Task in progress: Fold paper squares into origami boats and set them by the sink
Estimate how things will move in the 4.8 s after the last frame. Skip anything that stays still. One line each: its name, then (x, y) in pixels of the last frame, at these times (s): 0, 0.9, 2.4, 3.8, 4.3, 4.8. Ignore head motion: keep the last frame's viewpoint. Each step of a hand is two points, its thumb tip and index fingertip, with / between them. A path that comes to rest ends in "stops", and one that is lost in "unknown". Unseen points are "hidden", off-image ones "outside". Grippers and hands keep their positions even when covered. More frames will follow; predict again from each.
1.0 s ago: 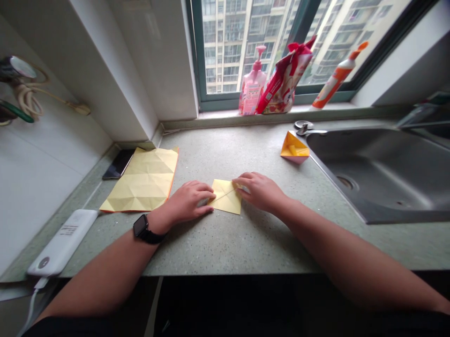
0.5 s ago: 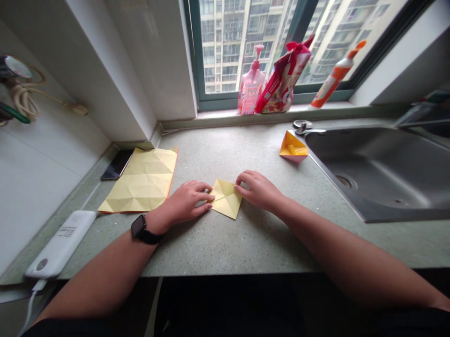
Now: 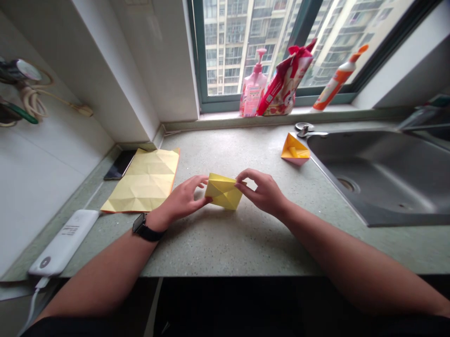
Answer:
left hand: (212, 198)/(212, 181) (206, 193)/(214, 195) (215, 203)/(220, 195) (211, 202)/(214, 205) (216, 199)/(217, 202) (215, 194)/(214, 194)
right hand: (236, 184)/(238, 186) (231, 197)/(226, 202) (232, 199)/(226, 198) (231, 202)/(224, 204) (229, 199)/(232, 205) (227, 192)/(230, 194)

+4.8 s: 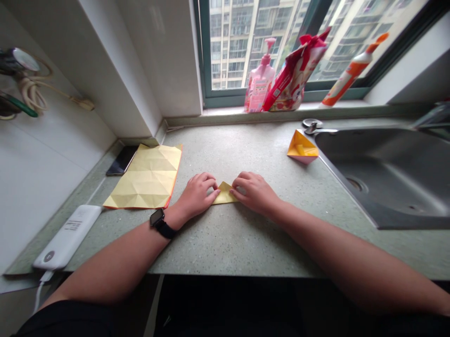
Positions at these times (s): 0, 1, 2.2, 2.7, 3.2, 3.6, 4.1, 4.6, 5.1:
small folded yellow origami paper: (224, 194) (229, 195) (234, 194) (229, 192) (225, 192) (222, 194) (221, 194) (227, 193) (229, 193)
left hand: (219, 191)/(217, 192) (224, 199)/(230, 196) (220, 200)/(229, 194) (222, 201)/(229, 201) (222, 208)/(226, 208) (215, 211)/(216, 211) (210, 200)/(206, 204) (219, 205)/(221, 205) (219, 205)/(220, 205)
right hand: (231, 190)/(233, 192) (229, 192)/(229, 188) (246, 190)/(239, 172) (235, 198)/(230, 202) (232, 200)/(226, 203) (233, 202)/(226, 205) (233, 203)/(226, 205) (238, 204)/(237, 208) (243, 195)/(245, 196)

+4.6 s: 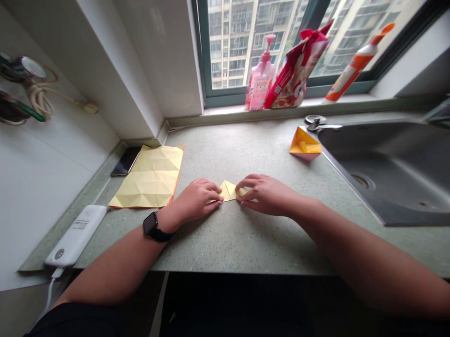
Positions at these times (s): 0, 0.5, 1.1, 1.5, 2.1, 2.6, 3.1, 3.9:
left hand: (221, 203)/(223, 204) (221, 203)/(222, 204) (220, 201)/(216, 195) (219, 193)/(220, 186) (218, 187)/(222, 176) (224, 193)/(223, 183) (216, 189)/(218, 191) (216, 196)/(226, 194)
right hand: (240, 202)/(239, 206) (245, 193)/(247, 194) (238, 194)/(234, 194) (236, 196)/(231, 189) (237, 189)/(230, 180) (238, 185)/(229, 179) (238, 188)/(228, 179) (239, 193)/(228, 193)

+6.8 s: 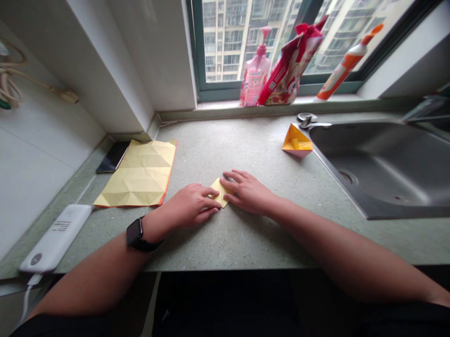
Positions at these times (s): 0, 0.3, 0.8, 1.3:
left hand: (216, 210)/(221, 210) (216, 207)/(221, 206) (217, 195)/(221, 184) (222, 205)/(220, 177)

